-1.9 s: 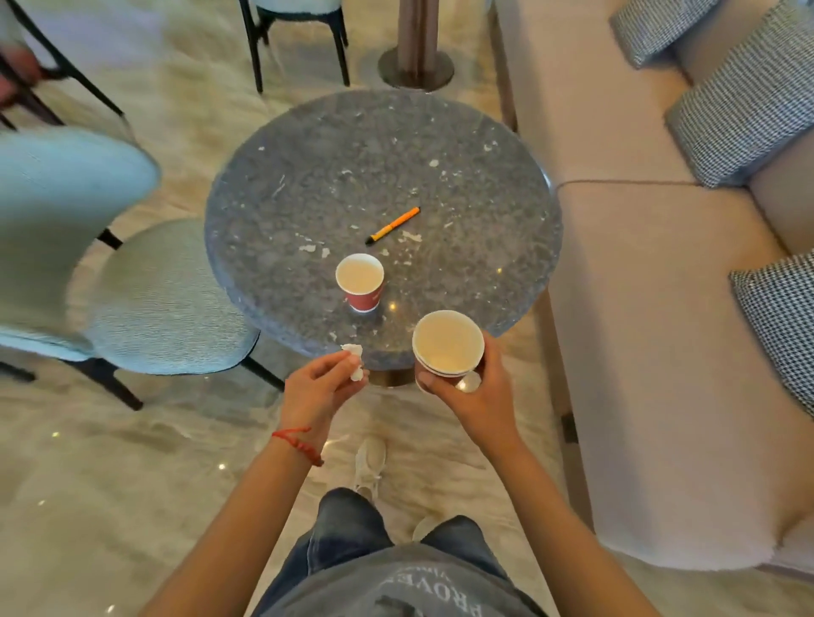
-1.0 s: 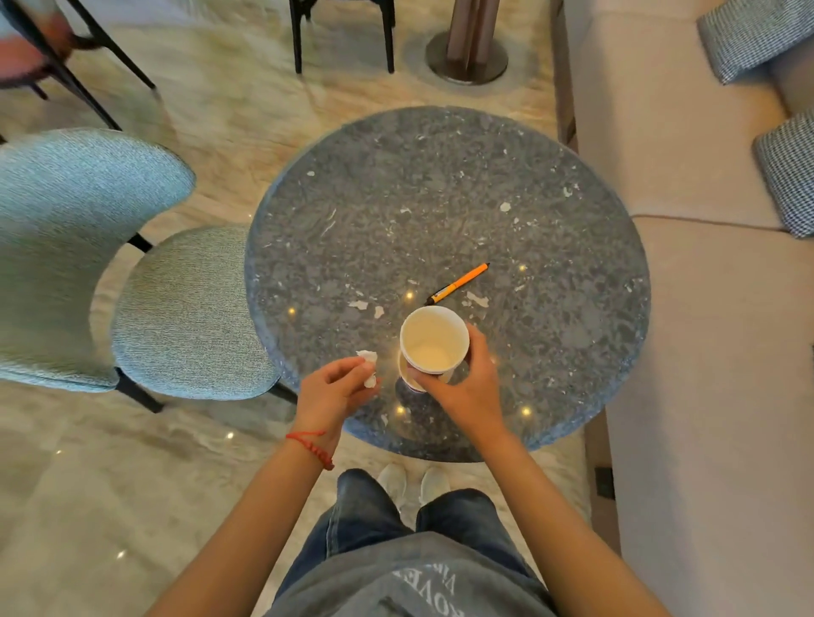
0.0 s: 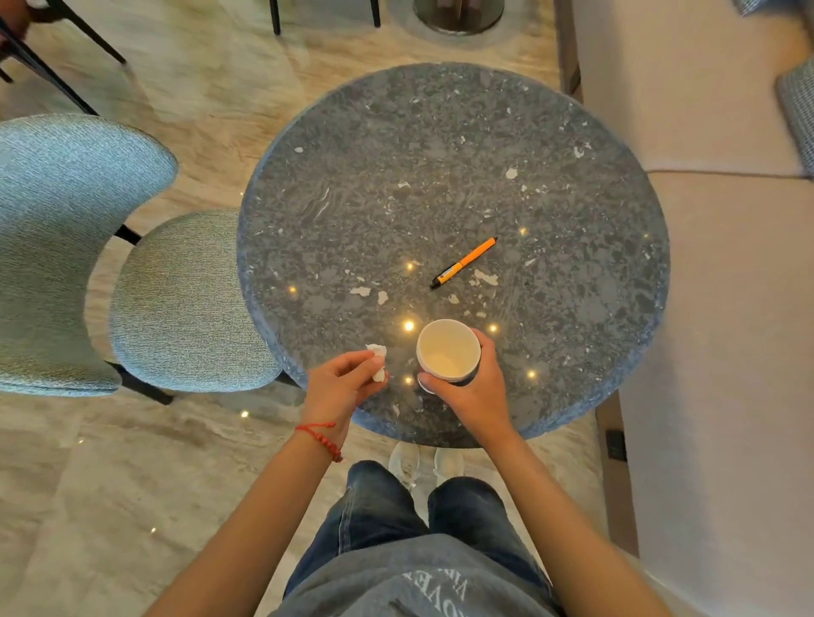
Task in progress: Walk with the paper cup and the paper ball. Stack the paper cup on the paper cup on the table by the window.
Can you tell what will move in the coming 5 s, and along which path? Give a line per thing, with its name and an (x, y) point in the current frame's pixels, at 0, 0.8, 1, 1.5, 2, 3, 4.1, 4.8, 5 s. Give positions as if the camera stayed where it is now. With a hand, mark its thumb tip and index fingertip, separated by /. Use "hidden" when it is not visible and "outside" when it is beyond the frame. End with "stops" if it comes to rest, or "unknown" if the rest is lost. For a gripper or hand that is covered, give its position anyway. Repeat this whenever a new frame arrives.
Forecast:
crumpled white paper ball: (378, 360) (635, 493) (742, 607) outside outside outside hidden hidden hidden
stack of red paper cups: (448, 352) (722, 587) outside outside outside outside hidden hidden hidden
red paper cup: (441, 369) (674, 583) outside outside outside outside hidden hidden hidden
left hand: (380, 357)/(382, 353) (636, 492)/(646, 496) (742, 604)/(759, 615) outside outside outside unknown
right hand: (417, 376)/(460, 329) (666, 571)/(746, 587) outside outside outside unknown

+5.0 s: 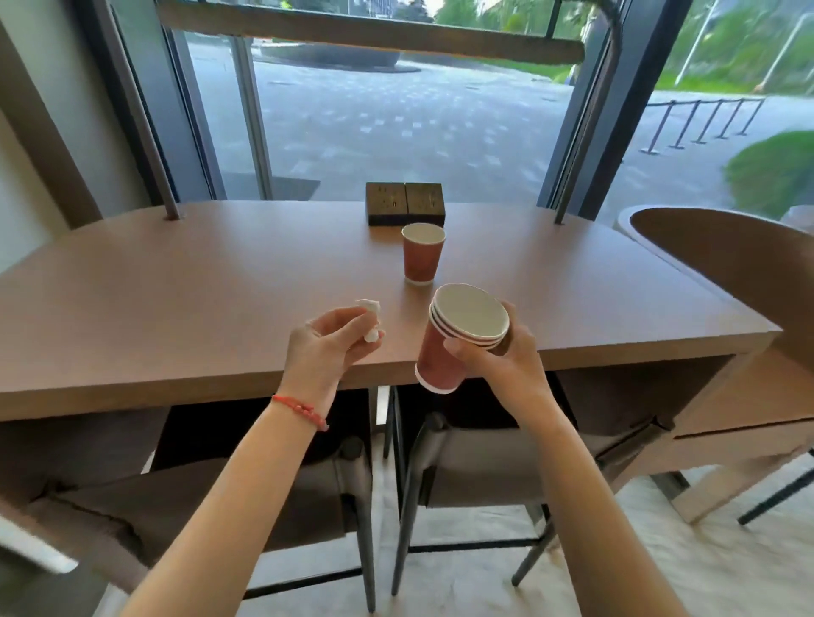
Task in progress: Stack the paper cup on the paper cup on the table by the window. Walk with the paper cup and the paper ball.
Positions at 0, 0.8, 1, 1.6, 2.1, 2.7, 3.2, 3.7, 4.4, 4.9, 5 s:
crumpled white paper ball: (369, 318) (376, 239) (374, 231) (368, 235) (384, 242) (536, 308) outside outside outside outside outside
stack of red paper cups: (463, 328) (443, 178) (434, 185) (423, 230) (450, 234) (662, 334) outside outside outside outside outside
red paper cup: (448, 356) (435, 199) (430, 205) hidden hidden hidden hidden hidden hidden hidden hidden
red paper cup: (422, 253) (422, 253) (422, 253) (420, 256) (441, 258) (633, 362) outside outside outside outside outside
left hand: (376, 315)/(376, 310) (381, 235)/(380, 235) (378, 227)/(376, 228) (372, 230)/(372, 233) (388, 240)/(390, 239) (540, 305)/(543, 306) outside outside outside outside outside
right hand: (438, 349)/(466, 301) (429, 182)/(447, 159) (420, 189)/(438, 166) (406, 249)/(427, 215) (430, 252)/(448, 227) (631, 343)/(659, 323) outside outside outside outside outside

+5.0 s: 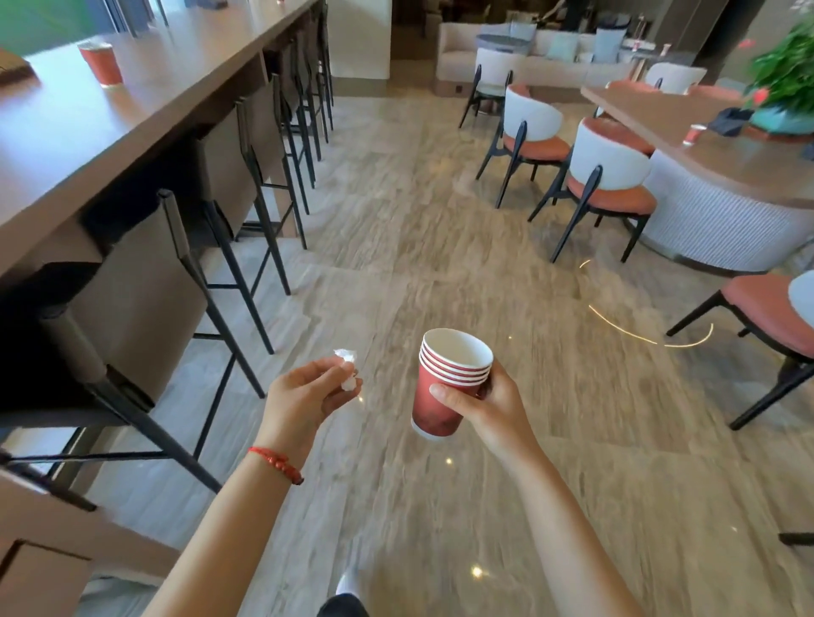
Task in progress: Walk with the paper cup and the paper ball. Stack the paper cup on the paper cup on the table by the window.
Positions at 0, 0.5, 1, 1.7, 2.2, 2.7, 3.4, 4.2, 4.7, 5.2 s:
crumpled white paper ball: (346, 366) (331, 213) (347, 160) (358, 109) (322, 88) (264, 80) (183, 62) (99, 46) (97, 52) (99, 55)
stack of red paper cups: (455, 360) (408, 208) (406, 154) (401, 104) (360, 80) (288, 66) (199, 47) outside (69, 17) (87, 55)
red paper cup: (444, 401) (403, 242) (402, 183) (399, 127) (359, 99) (297, 76) (217, 51) (120, 2) (104, 22) hidden
left hand: (347, 365)/(352, 368) (333, 213)/(336, 214) (347, 159)/(350, 160) (357, 108)/(359, 109) (321, 87)/(323, 87) (264, 78)/(264, 77) (185, 57)/(179, 62) (101, 40)/(94, 46) (96, 51)/(97, 49) (98, 55)/(99, 52)
right hand: (431, 392)/(448, 350) (388, 226)/(405, 207) (394, 166)/(403, 155) (391, 112)/(398, 105) (353, 87)/(357, 82) (293, 73)/(282, 68) (211, 58)/(195, 52) (100, 13)/outside (86, 31)/(57, 13) (104, 69)/(76, 54)

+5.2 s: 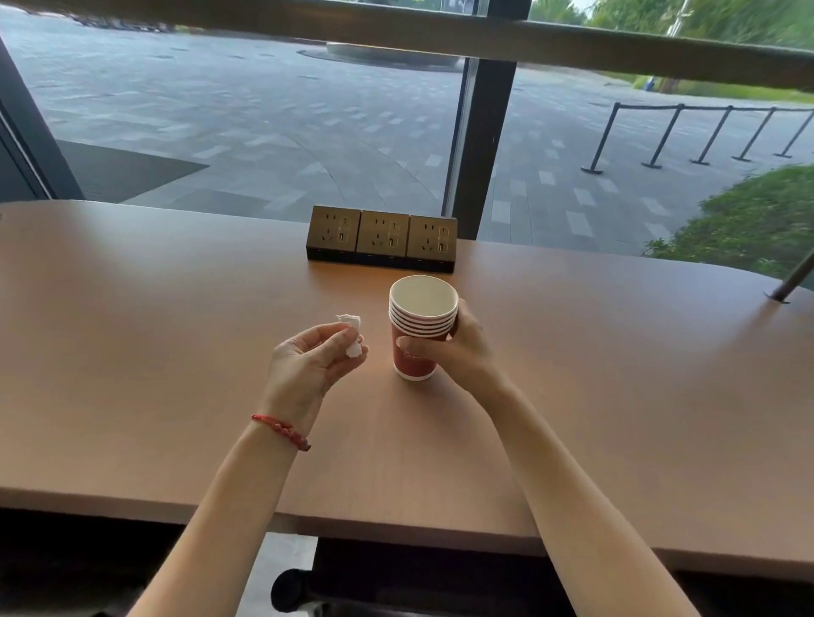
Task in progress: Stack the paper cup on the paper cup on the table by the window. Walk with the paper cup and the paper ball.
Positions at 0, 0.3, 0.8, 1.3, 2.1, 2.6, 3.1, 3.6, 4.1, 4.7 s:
crumpled white paper ball: (350, 333) (364, 336) (515, 412) outside hidden hidden hidden hidden hidden hidden
stack of red paper cups: (424, 307) (458, 317) (662, 452) hidden hidden hidden hidden hidden hidden hidden
red paper cup: (417, 350) (437, 361) (617, 505) outside hidden hidden hidden hidden hidden hidden
left hand: (357, 331)/(360, 330) (368, 333)/(373, 332) (520, 415)/(525, 411) outside unknown
right hand: (397, 342)/(425, 294) (427, 349)/(450, 312) (608, 487)/(634, 441) outside unknown

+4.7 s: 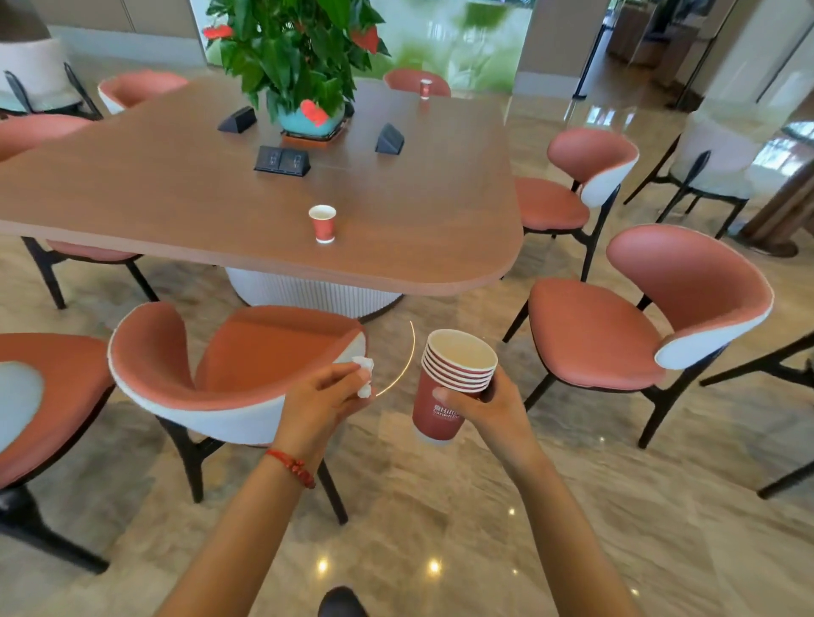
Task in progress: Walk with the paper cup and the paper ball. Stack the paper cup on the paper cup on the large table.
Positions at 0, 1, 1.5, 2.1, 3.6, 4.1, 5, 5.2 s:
crumpled white paper ball: (364, 374) (320, 205) (309, 198) (301, 215) (285, 229) (251, 290) outside outside
stack of red paper cups: (459, 360) (372, 187) (338, 173) (316, 179) (295, 197) (243, 243) outside outside
red paper cup: (444, 406) (369, 211) (342, 191) (320, 194) hidden hidden hidden hidden
red paper cup: (323, 224) (323, 224) (323, 224) (323, 224) (304, 213) (265, 262) outside outside
left hand: (365, 371)/(369, 367) (320, 203)/(323, 204) (309, 198)/(310, 195) (300, 215)/(303, 213) (283, 230)/(287, 227) (249, 289)/(251, 285) outside outside
right hand: (433, 395)/(452, 348) (363, 208)/(368, 186) (335, 192)/(334, 175) (314, 193)/(315, 178) (302, 211)/(293, 204) (264, 264)/(242, 252) outside outside

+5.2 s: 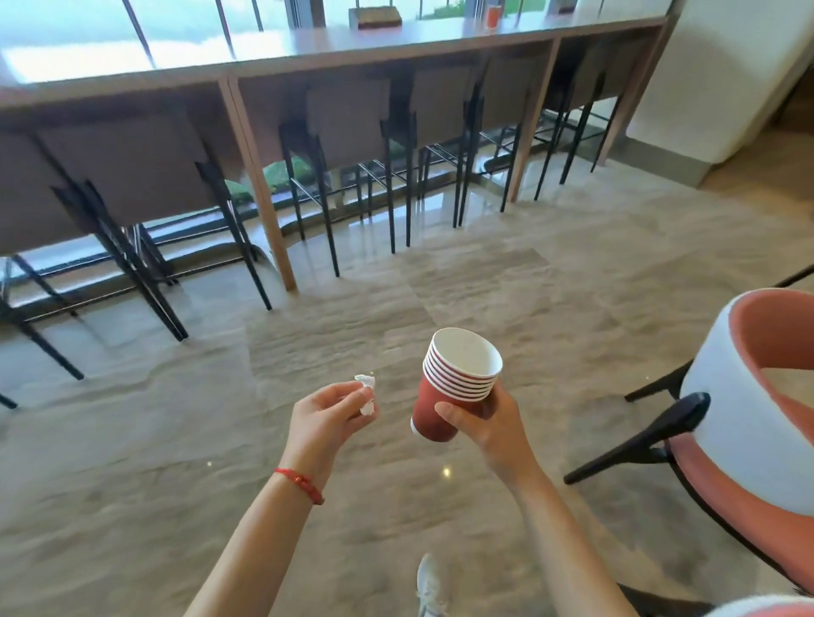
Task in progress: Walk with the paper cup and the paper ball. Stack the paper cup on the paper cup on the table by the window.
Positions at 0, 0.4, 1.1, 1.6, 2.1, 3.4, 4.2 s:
crumpled white paper ball: (365, 392) (432, 280) (478, 175) (495, 142) (514, 110) (545, 56) (508, 28)
stack of red paper cups: (463, 363) (508, 266) (531, 175) (543, 147) (555, 109) (579, 50) (528, 21)
red paper cup: (441, 408) (496, 290) (515, 183) (529, 151) (544, 110) (573, 51) (528, 24)
left hand: (369, 390)/(373, 390) (434, 280)/(437, 279) (480, 174)/(481, 175) (496, 142)/(498, 141) (516, 108)/(516, 110) (546, 55)/(547, 56) (510, 25)/(508, 29)
right hand: (435, 415)/(450, 374) (487, 301)/(497, 278) (510, 193)/(522, 185) (525, 161)/(535, 154) (541, 118)/(549, 115) (570, 57)/(575, 56) (526, 30)/(524, 26)

